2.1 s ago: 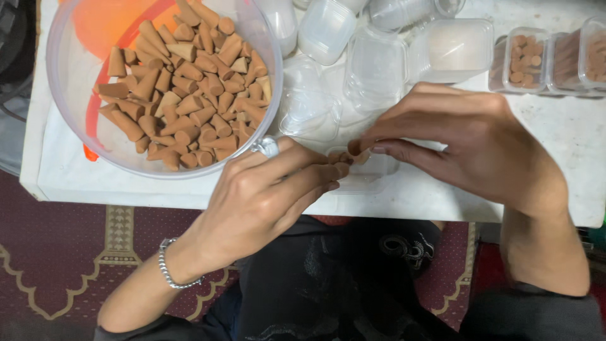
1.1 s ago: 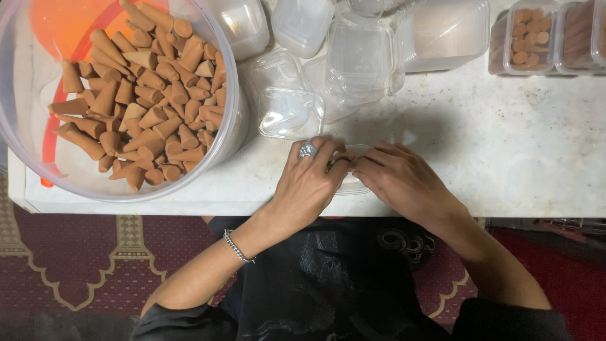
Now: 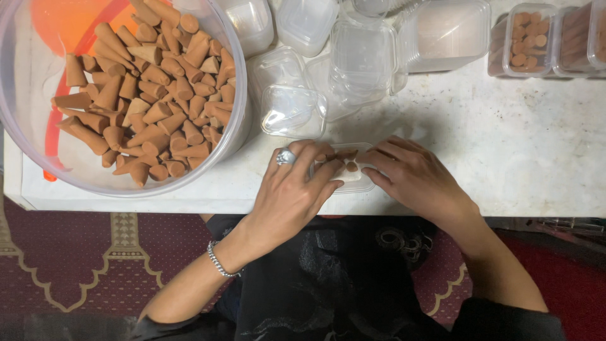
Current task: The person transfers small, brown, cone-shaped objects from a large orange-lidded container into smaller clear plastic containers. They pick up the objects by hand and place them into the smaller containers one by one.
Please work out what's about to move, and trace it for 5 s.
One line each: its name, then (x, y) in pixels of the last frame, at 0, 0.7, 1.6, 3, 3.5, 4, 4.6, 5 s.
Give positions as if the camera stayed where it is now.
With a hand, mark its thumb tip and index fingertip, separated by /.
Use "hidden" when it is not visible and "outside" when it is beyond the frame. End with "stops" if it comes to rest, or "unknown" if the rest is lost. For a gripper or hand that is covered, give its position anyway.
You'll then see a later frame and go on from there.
brown incense cone: hidden hidden hidden (44, 153) (57, 166) (168, 223) (322, 196) (321, 175)
brown incense cone: hidden hidden hidden hidden hidden (162, 31) (306, 150) (349, 166)
left hand: (339, 180)/(338, 168) (220, 220)/(218, 214) (110, 90)/(73, 98) (35, 147)/(30, 144) (34, 161)/(34, 165) (186, 224)/(147, 237) (323, 199)/(319, 200) (316, 178)/(325, 181)
right hand: (364, 168)/(364, 166) (332, 148)/(333, 134) (188, 59)/(177, 59) (126, 47)/(112, 62) unknown

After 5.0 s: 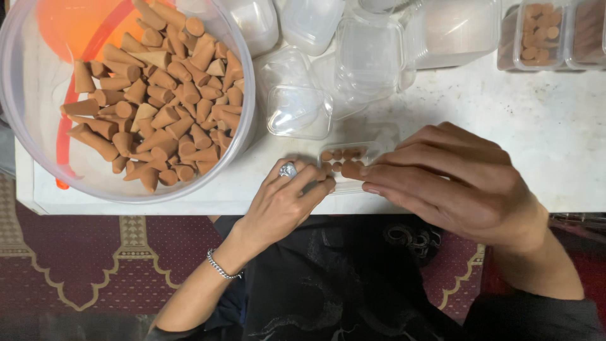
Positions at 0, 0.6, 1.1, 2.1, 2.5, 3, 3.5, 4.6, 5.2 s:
brown incense cone: (352, 170) (343, 181) (340, 181) (334, 181) stops
brown incense cone: hidden hidden hidden hidden hidden hidden hidden (64, 88) (50, 128)
left hand: (320, 179)/(329, 182) (324, 186)/(322, 189) (319, 186)/(314, 185) (247, 244)/(246, 230) (129, 165)/(115, 146) (99, 80)/(87, 101) (112, 68)/(126, 67) (92, 96)/(50, 76) (89, 127)/(65, 108)
right hand: (366, 186)/(365, 165) (354, 186)/(343, 183) (345, 180)/(342, 185) (326, 145)/(323, 134) (209, 82)/(222, 83) (183, 50)/(190, 58) (175, 55)/(170, 49) (108, 85)/(93, 51) (138, 59)/(160, 55)

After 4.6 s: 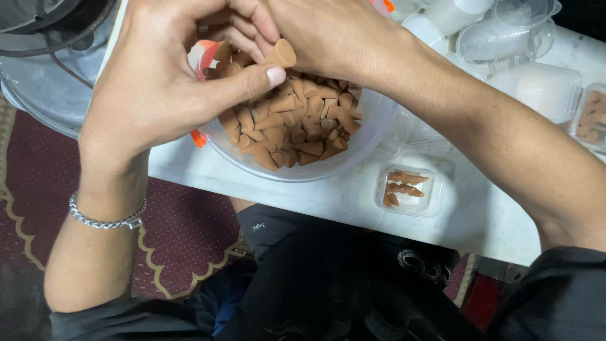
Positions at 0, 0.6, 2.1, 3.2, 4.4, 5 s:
brown incense cone: (278, 57) (264, 89) (441, 233) hidden (404, 206) (404, 206)
brown incense cone: hidden hidden (465, 186) (423, 203) (415, 208) (415, 208)
left hand: (285, 70)/(269, 43) (287, 98)/(278, 75) (427, 240)/(432, 230) (407, 198)/(422, 197) (429, 230)/(429, 227) (315, 178)/(305, 174)
right hand: (252, 59)/(251, 25) (269, 42)/(294, 45) (490, 191)/(495, 177) (435, 207)/(430, 213) (454, 206)/(446, 196) (431, 141)/(428, 129)

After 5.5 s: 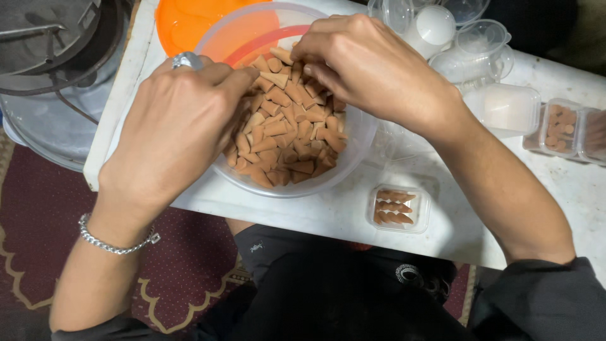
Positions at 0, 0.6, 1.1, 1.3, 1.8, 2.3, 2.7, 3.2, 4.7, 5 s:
tan incense cone: hidden hidden hidden hidden hidden hidden hidden (279, 81) (433, 235) (410, 204)
brown incense cone: hidden hidden (302, 72) (318, 87) (350, 118) (363, 126) (365, 131) (384, 135) (436, 215) (433, 209)
left hand: (232, 100)/(233, 92) (246, 70)/(242, 82) (252, 65)/(250, 78) (251, 70)/(253, 74) (262, 75)/(262, 82) (255, 77)/(265, 70) (257, 80)/(257, 80) (261, 96)/(269, 74) (419, 236)/(420, 235) (399, 211)/(395, 207)
right hand: (311, 65)/(302, 63) (297, 53)/(301, 56) (303, 68)/(301, 63) (320, 88)/(323, 73) (354, 120)/(354, 105) (371, 129)/(375, 115) (373, 134)/(377, 120) (394, 138)/(402, 127) (439, 211)/(434, 200) (443, 200)/(418, 203)

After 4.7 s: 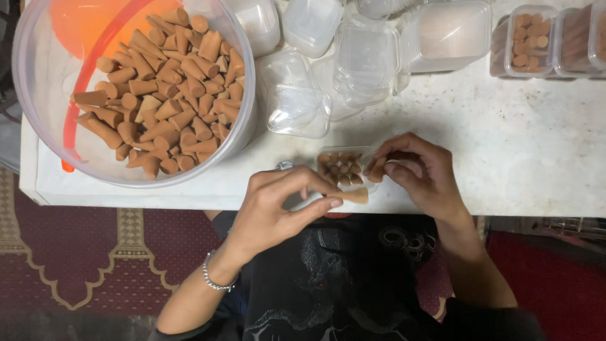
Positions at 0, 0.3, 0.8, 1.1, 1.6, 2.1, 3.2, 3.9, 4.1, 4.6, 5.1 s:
tan incense cone: (352, 196) (342, 165) (341, 164) (335, 167) (330, 161) (331, 165) (327, 158) (324, 162) (324, 163) (327, 158) (327, 158)
brown incense cone: (376, 171) (373, 165) (374, 167) (386, 156) (363, 162) (347, 160) (343, 159) stops
left hand: (337, 200)/(336, 199) (332, 175)/(325, 171) (345, 170)/(341, 163) (339, 174)/(338, 149) (334, 168)/(332, 152) (334, 171)/(334, 159) (332, 170)/(334, 161) (331, 173)/(328, 157) (331, 173)/(324, 158) (308, 201)/(313, 194) (162, 207)/(147, 205)
right hand: (379, 166)/(371, 155) (381, 153)/(359, 162) (338, 177)/(345, 161) (363, 158)/(361, 150) (363, 165)/(363, 159) (347, 164)/(348, 161) (347, 163)/(345, 161) (339, 161)/(333, 158) (339, 162)/(331, 158) (374, 140)/(355, 138) (262, 114)/(256, 112)

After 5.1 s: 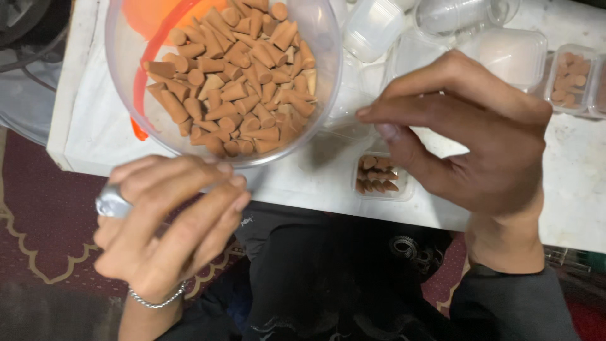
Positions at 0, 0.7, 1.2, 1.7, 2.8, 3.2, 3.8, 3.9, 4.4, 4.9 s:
brown incense cone: hidden hidden hidden hidden (353, 168) (381, 176) (368, 179) stops
brown incense cone: hidden hidden hidden (255, 35) (402, 160) (393, 178) (379, 179) stops
left hand: (246, 191)/(235, 186) (179, 30)/(167, 3) (186, 77)/(138, 104) (158, 91)/(146, 117) (345, 172)/(371, 129) (380, 187)/(382, 176) (371, 183)/(371, 180) (370, 182)/(369, 181) (366, 178)/(363, 181) (370, 188)/(361, 186)
right hand: (379, 113)/(367, 110) (239, 50)/(260, 46) (255, 56)/(248, 50) (259, 42)/(253, 40) (400, 168)/(404, 150) (391, 187)/(388, 178) (378, 182)/(378, 183) (378, 181)/(382, 186) (382, 179)/(386, 188) (384, 182)/(384, 189)

